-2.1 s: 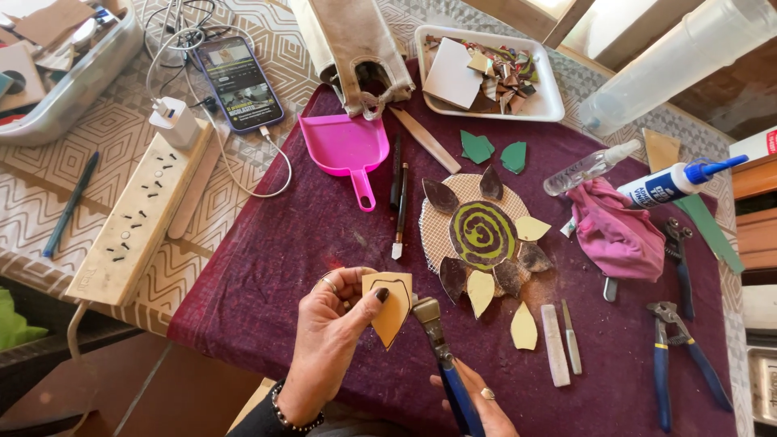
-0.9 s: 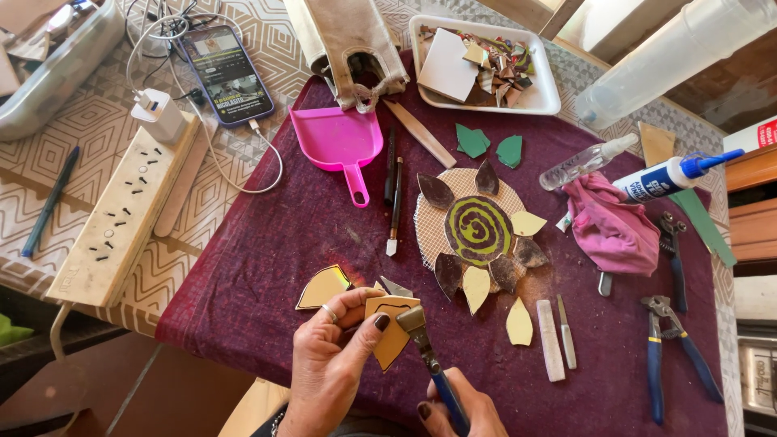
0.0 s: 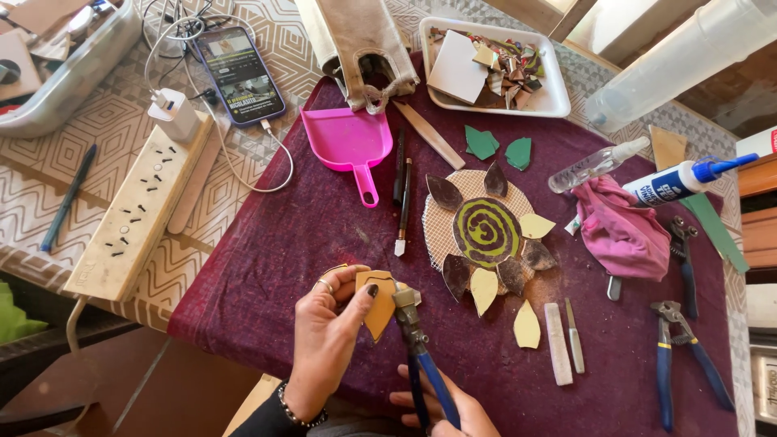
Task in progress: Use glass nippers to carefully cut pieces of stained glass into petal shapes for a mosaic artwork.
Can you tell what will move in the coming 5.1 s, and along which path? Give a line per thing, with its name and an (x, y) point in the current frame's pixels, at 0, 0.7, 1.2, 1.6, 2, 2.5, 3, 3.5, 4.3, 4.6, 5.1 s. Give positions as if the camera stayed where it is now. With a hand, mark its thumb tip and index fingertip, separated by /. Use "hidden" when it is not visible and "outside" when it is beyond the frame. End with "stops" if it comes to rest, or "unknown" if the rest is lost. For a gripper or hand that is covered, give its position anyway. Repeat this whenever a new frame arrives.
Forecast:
yellow petal-shaped glass piece: (378, 302) (375, 287) (384, 291) (387, 301) (388, 306) (392, 317) (371, 288) (377, 294) (385, 305) (383, 306) (364, 284)
blue-handled glass pliers: (416, 344) (454, 347) (440, 355) (431, 356) (428, 357) (433, 363) (417, 345) (428, 348) (431, 345) (430, 346) (417, 343)
left hand: (372, 291)/(370, 269) (370, 301)/(371, 271) (370, 286)/(368, 267) (375, 292)/(379, 269) (377, 302)/(382, 280) (382, 314)/(387, 289) (362, 283)/(360, 261) (371, 294)/(354, 268) (383, 310)/(381, 281) (381, 310)/(378, 280) (355, 286)/(355, 259)
right hand: (434, 414)/(420, 356) (458, 412)/(440, 360) (468, 385)/(441, 366) (435, 435)/(438, 358) (426, 424)/(433, 359) (427, 400)/(435, 405) (433, 410)/(410, 364) (428, 430)/(426, 356) (420, 398)/(423, 359) (413, 408)/(421, 362) (449, 417)/(415, 357)

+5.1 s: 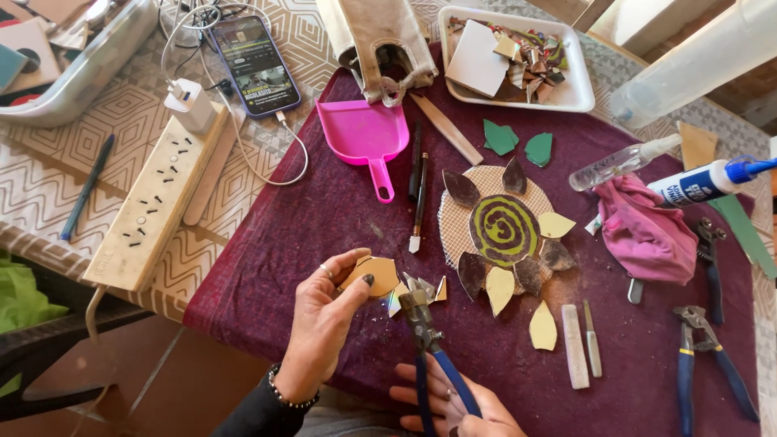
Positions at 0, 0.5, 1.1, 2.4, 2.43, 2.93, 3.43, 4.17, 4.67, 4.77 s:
yellow petal-shaped glass piece: (374, 277) (329, 254) (343, 261) stops
blue-handled glass pliers: (427, 341) (504, 359) (499, 365) (444, 319) stops
nippers with blue and yellow handles: (698, 341) (698, 341) (698, 341) (698, 341) (698, 341) (698, 341) (698, 341) (626, 250) (726, 266) (698, 281)
bunch of small glass offcuts: (413, 293) (413, 293) (437, 287) (451, 310) (453, 308) (509, 223) (577, 55) hidden hidden hidden
left hand: (365, 279)/(365, 251) (366, 272)/(382, 246) (396, 305)/(418, 295) (409, 303)/(415, 282) (411, 302)/(418, 281) (431, 196)/(445, 199) (567, 51)/(566, 34) (632, 315)/(624, 317) (679, 331)/(699, 321) (619, 317)/(632, 308)
right hand: (456, 414)/(423, 351) (513, 406)/(522, 362) (490, 383)/(500, 352) (428, 317)/(437, 284) (429, 314)/(438, 283) (527, 326)/(543, 303) outside/(749, 420) (624, 309)/(664, 272) unknown

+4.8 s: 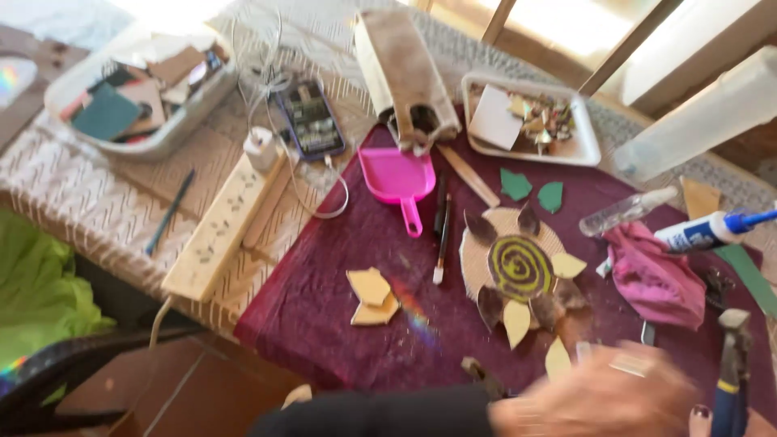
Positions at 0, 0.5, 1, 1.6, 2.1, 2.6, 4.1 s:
yellow petal-shaped glass piece: (368, 286) (358, 321) (354, 311) (346, 287) (322, 279) (315, 274) (310, 287)
nippers with blue and yellow handles: (732, 364) (674, 317) (599, 304) (495, 311) (440, 323) (434, 333) (437, 341)
left hand: (633, 392)/(643, 383) (378, 324)/(332, 276) (380, 323)/(356, 275) (369, 297)/(373, 259) (350, 287)/(355, 272) (363, 294)/(373, 270) (373, 309)/(375, 284)
right hand: (723, 419)/(705, 390) (609, 364)/(597, 344) (540, 352)/(542, 329) (506, 351)/(513, 326) (461, 344)/(465, 319) (452, 356)/(452, 320) (451, 363)/(451, 338)

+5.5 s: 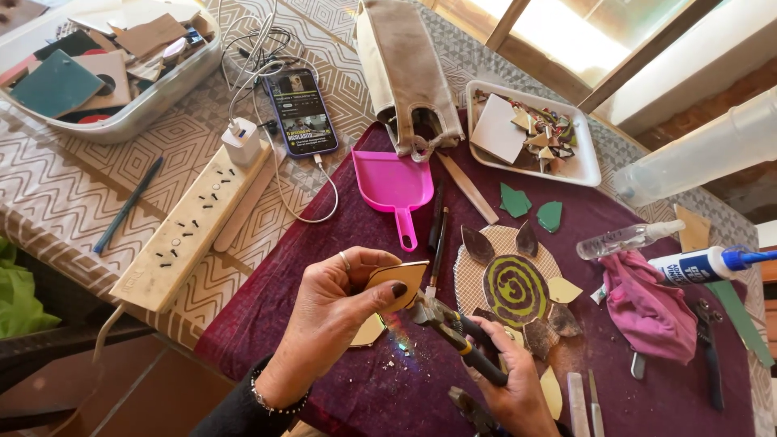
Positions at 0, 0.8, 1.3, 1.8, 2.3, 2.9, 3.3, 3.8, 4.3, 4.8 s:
right hand: (462, 359)/(466, 319) (462, 364)/(461, 331) (464, 363)/(462, 334) (463, 361)/(465, 331) (463, 359)/(466, 325) (463, 360)/(466, 332) stops

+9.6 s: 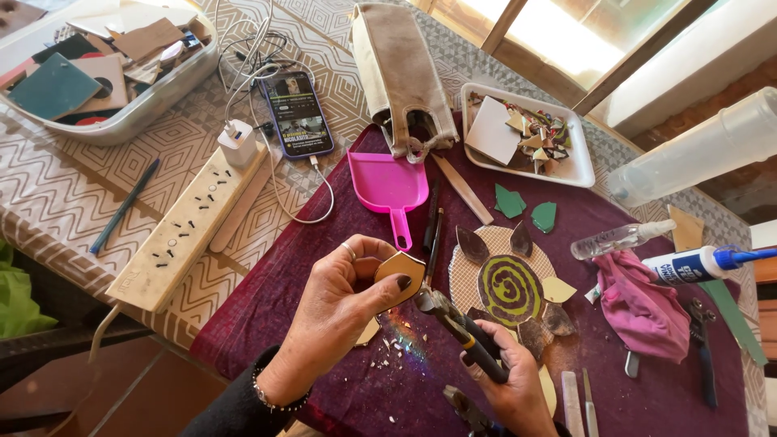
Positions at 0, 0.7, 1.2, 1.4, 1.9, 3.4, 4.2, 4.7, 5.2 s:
yellow petal-shaped glass piece: (399, 277) (403, 280) (403, 283) (406, 278) (387, 258) (419, 261) (410, 255) (384, 257) (361, 263)
nippers with blue and yellow handles: (460, 328) (458, 329) (460, 333) (458, 329) (456, 332) (458, 329) (463, 323) (476, 310) (489, 309)
left hand: (400, 278)/(398, 255) (407, 287)/(403, 261) (406, 281)/(406, 259) (407, 279)/(407, 257) (384, 261)/(373, 217) (412, 281)/(408, 232) (408, 271)/(398, 228) (379, 259)/(379, 226) (363, 309)/(351, 293)
right hand: (461, 356)/(468, 330) (459, 358)/(462, 330) (461, 357)/(462, 335) (461, 358)/(464, 335) (460, 359)/(467, 329) (461, 355)/(468, 327) (468, 351)/(474, 331) (478, 341)/(484, 314) (485, 336)/(489, 309)

